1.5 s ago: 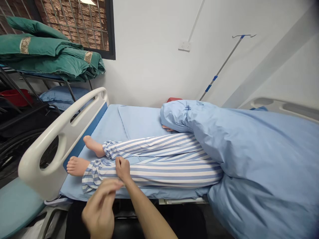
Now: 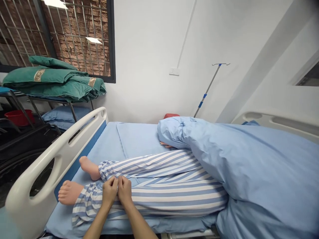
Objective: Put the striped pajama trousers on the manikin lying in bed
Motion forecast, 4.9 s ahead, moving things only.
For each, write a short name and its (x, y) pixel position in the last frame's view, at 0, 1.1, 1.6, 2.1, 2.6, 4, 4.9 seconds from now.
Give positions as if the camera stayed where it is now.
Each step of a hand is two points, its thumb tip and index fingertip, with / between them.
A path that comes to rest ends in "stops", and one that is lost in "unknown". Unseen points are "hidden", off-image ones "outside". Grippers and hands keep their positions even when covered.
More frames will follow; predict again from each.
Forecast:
blue and white striped pajama trousers: (156, 187) (155, 185) (156, 184) (159, 182) (164, 182) (158, 181) (158, 181)
left hand: (117, 178)/(116, 186) (122, 179)/(123, 184) (125, 176)/(127, 179) (128, 178)/(129, 181) unknown
right hand: (121, 176)/(117, 185) (125, 177)/(122, 185) (129, 175)/(125, 182) (131, 174)/(130, 182) (135, 174)/(132, 182) (142, 170)/(141, 179) (150, 173)/(147, 182)

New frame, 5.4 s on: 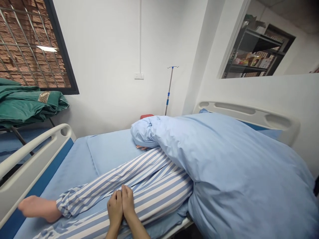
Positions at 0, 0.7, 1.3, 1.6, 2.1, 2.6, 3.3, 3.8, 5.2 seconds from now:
blue and white striped pajama trousers: (129, 194) (129, 195) (132, 194) (132, 191) (133, 191) (133, 193) (134, 189) (135, 191) (136, 189)
left hand: (119, 192)/(122, 198) (123, 193)/(125, 198) (131, 182)/(132, 191) (133, 193)/(135, 194) (133, 190)/(137, 194) (135, 189)/(137, 194) (141, 186)/(144, 190) (143, 186)/(145, 192) (150, 181)/(153, 186)
right hand: (124, 185)/(121, 195) (127, 187)/(127, 197) (134, 182)/(134, 191) (135, 181)/(135, 190) (135, 178)/(137, 190) (139, 182)/(138, 193) (144, 178)/(144, 188) (146, 176)/(146, 187) (153, 175)/(153, 185)

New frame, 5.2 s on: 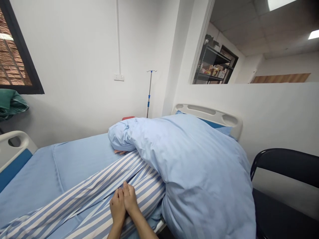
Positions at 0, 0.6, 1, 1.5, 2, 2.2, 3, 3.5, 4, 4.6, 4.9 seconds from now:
left hand: (122, 190)/(125, 195) (124, 190)/(127, 193) (130, 174)/(132, 183) (131, 185)/(134, 188) (131, 183)/(134, 188) (131, 183)/(135, 187) (139, 176)/(142, 184) (139, 178)/(143, 184) (142, 174)/(146, 181) stops
right hand: (124, 182)/(124, 194) (128, 182)/(125, 192) (133, 178)/(128, 186) (134, 177)/(133, 187) (135, 172)/(133, 183) (135, 176)/(133, 186) (143, 172)/(141, 180) (141, 168)/(141, 178) (145, 170)/(144, 179) (149, 169)/(148, 179) (146, 167)/(146, 177)

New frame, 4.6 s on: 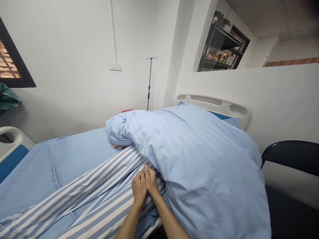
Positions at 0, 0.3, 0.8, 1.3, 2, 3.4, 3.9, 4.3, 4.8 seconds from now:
blue and white striped pajama trousers: (101, 200) (98, 201) (98, 203) (89, 211) (83, 212) (67, 214) (79, 211) (73, 213) (70, 218)
left hand: (142, 171)/(146, 178) (141, 171)/(146, 176) (142, 172)/(147, 176) (55, 206)/(53, 221) outside unknown
right hand: (146, 166)/(145, 176) (143, 164)/(144, 174) (144, 166)/(142, 173) (144, 167)/(143, 172) (80, 192)/(85, 196) outside outside outside outside

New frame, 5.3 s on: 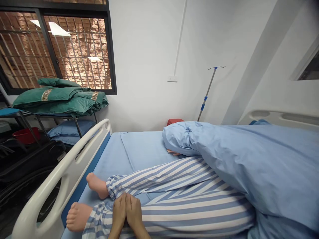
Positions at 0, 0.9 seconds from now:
right hand: (129, 193)/(123, 201) (134, 192)/(130, 202)

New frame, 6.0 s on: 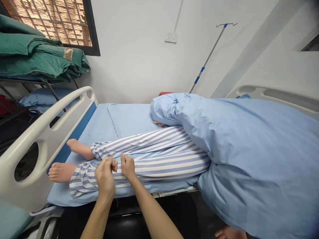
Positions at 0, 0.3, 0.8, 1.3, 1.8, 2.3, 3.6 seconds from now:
left hand: (112, 159)/(115, 163) (123, 154)/(123, 161) (125, 156)/(126, 163) (130, 151)/(130, 158) (132, 152)/(133, 158) (134, 154)/(135, 159) (141, 154)/(142, 160)
right hand: (123, 155)/(122, 164) (126, 153)/(124, 160) (128, 152)/(126, 160) (133, 151)/(129, 158) (135, 150)/(131, 158) (139, 151)/(134, 158) (146, 151)/(142, 158)

